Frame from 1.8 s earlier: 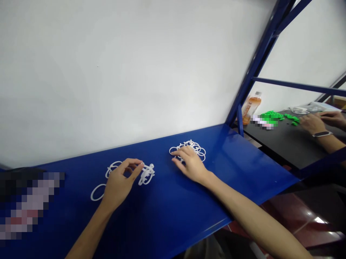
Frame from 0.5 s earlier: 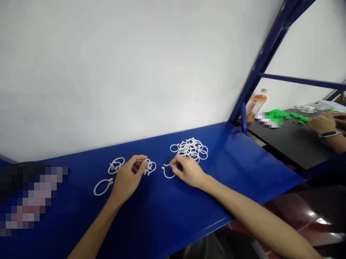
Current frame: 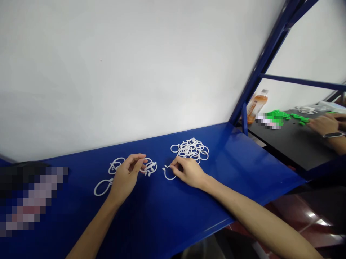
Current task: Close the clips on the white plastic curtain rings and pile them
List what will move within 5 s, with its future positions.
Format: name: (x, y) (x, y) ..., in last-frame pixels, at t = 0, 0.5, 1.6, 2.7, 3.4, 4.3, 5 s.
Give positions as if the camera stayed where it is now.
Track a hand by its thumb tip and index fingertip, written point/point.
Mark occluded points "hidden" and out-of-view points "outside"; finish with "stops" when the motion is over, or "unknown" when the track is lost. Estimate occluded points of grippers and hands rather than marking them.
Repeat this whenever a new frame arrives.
white plastic curtain ring: (170, 173) (170, 173) (172, 168) (181, 155) hidden hidden hidden
white plastic curtain ring: (150, 167) (150, 165) (153, 168) (150, 169) (166, 172) (172, 176) (167, 177)
white plastic curtain ring: (149, 168) (151, 169) (151, 170) (149, 174) (165, 176) stops
left hand: (143, 158)/(144, 157) (149, 163)/(149, 159) (158, 167)/(159, 160) (147, 160)/(142, 165) (167, 178)/(167, 167) (164, 173)/(166, 169) (161, 170)/(158, 172)
right hand: (172, 167)/(172, 168) (173, 167)/(173, 168) (172, 163)/(170, 164) (181, 150)/(179, 150) (169, 167)/(167, 167) (169, 170)/(165, 169) (170, 172)/(165, 169)

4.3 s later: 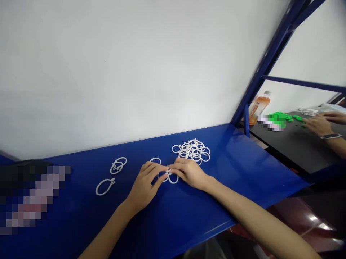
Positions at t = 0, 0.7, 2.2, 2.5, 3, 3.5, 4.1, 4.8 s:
white plastic curtain ring: (173, 177) (168, 177) (169, 172) (167, 173) (190, 148) hidden hidden hidden
white plastic curtain ring: (163, 176) (164, 176) (162, 176) (165, 175) (163, 175) (163, 171) (163, 175) (191, 149)
left hand: (165, 174)/(168, 170) (162, 171)/(159, 172) (163, 170)/(165, 168) (161, 168)/(164, 167) (165, 179)/(165, 168) (165, 175)/(162, 166) (165, 177)/(166, 168) (158, 170)/(158, 158)
right hand: (170, 171)/(166, 169) (171, 172)/(167, 170) (171, 165)/(172, 165) (172, 170)/(166, 170) (187, 145)/(186, 145) (174, 166)/(170, 162) (171, 172)/(167, 172) (188, 145)/(186, 145)

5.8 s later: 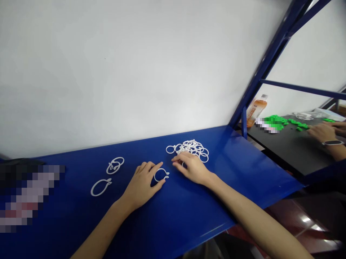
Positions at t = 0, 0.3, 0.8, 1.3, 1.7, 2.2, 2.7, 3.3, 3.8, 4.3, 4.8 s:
white plastic curtain ring: (161, 175) (161, 174) (163, 175) (169, 175) (168, 187) (178, 162) hidden hidden hidden hidden hidden
white plastic curtain ring: hidden hidden hidden hidden hidden hidden (142, 163) (143, 165) (160, 176) (164, 177) (164, 180)
white plastic curtain ring: hidden hidden hidden hidden hidden hidden hidden (136, 167) (145, 171) (139, 168) (139, 168)
left hand: (162, 177)/(164, 164) (165, 180)/(162, 170) (165, 180)/(165, 168) (168, 176)/(164, 178) (160, 175)/(162, 180) (138, 163)/(132, 156) (143, 168)/(147, 164) (144, 168)/(138, 162) (151, 173)/(150, 168) (160, 177)/(163, 175) (159, 176)/(159, 177)
right hand: (174, 164)/(172, 162) (170, 177)/(166, 172) (170, 172)/(168, 169) (168, 170)/(168, 176) (168, 182)/(167, 185) (178, 158)/(174, 156) (177, 145)/(179, 147) (167, 168)/(167, 166) (160, 181)/(161, 178) (162, 182)/(164, 178) (167, 175)/(166, 174)

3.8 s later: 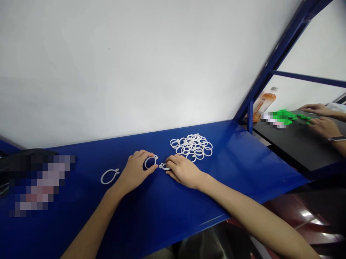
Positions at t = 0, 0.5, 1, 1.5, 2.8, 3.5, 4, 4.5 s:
white plastic curtain ring: (165, 167) (169, 169) (169, 171) (168, 177) (182, 137) hidden hidden hidden
white plastic curtain ring: (150, 163) (144, 159) (144, 159) hidden (149, 163) (162, 166) (163, 166) (164, 182)
left hand: (156, 165)/(155, 160) (164, 168)/(168, 167) (163, 168)/(164, 168) (162, 166)/(163, 168) (152, 163)/(151, 157) (167, 168)/(161, 161) (164, 162)/(166, 162) (166, 169)/(163, 172)
right hand: (165, 173)/(165, 169) (167, 173)/(168, 170) (171, 167)/(170, 166) (168, 173)/(170, 176) (181, 135)/(182, 136) (164, 169)/(163, 166) (167, 163)/(167, 161) (165, 176)/(167, 180)

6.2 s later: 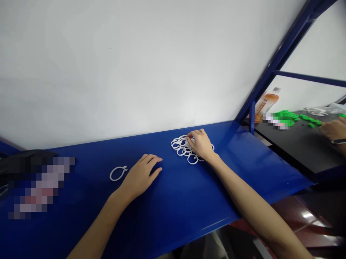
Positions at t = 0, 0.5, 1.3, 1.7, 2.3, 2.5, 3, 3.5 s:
white plastic curtain ring: (118, 173) (137, 171) (163, 168) (167, 172) (168, 168) (171, 164) (170, 159) (191, 140)
left hand: (160, 166)/(162, 160) (149, 167)/(156, 160) (161, 163)/(159, 162) (163, 166)/(159, 161) (166, 168)/(165, 162) (167, 169)/(165, 168) (161, 163)/(161, 155) (161, 165)/(160, 158)
right hand: (188, 137)/(188, 138) (169, 162)/(169, 161) (162, 176)/(165, 163) (166, 166)/(167, 168) (167, 164)/(169, 165) (169, 161)/(170, 161) (168, 167)/(169, 165) (187, 137)/(188, 139)

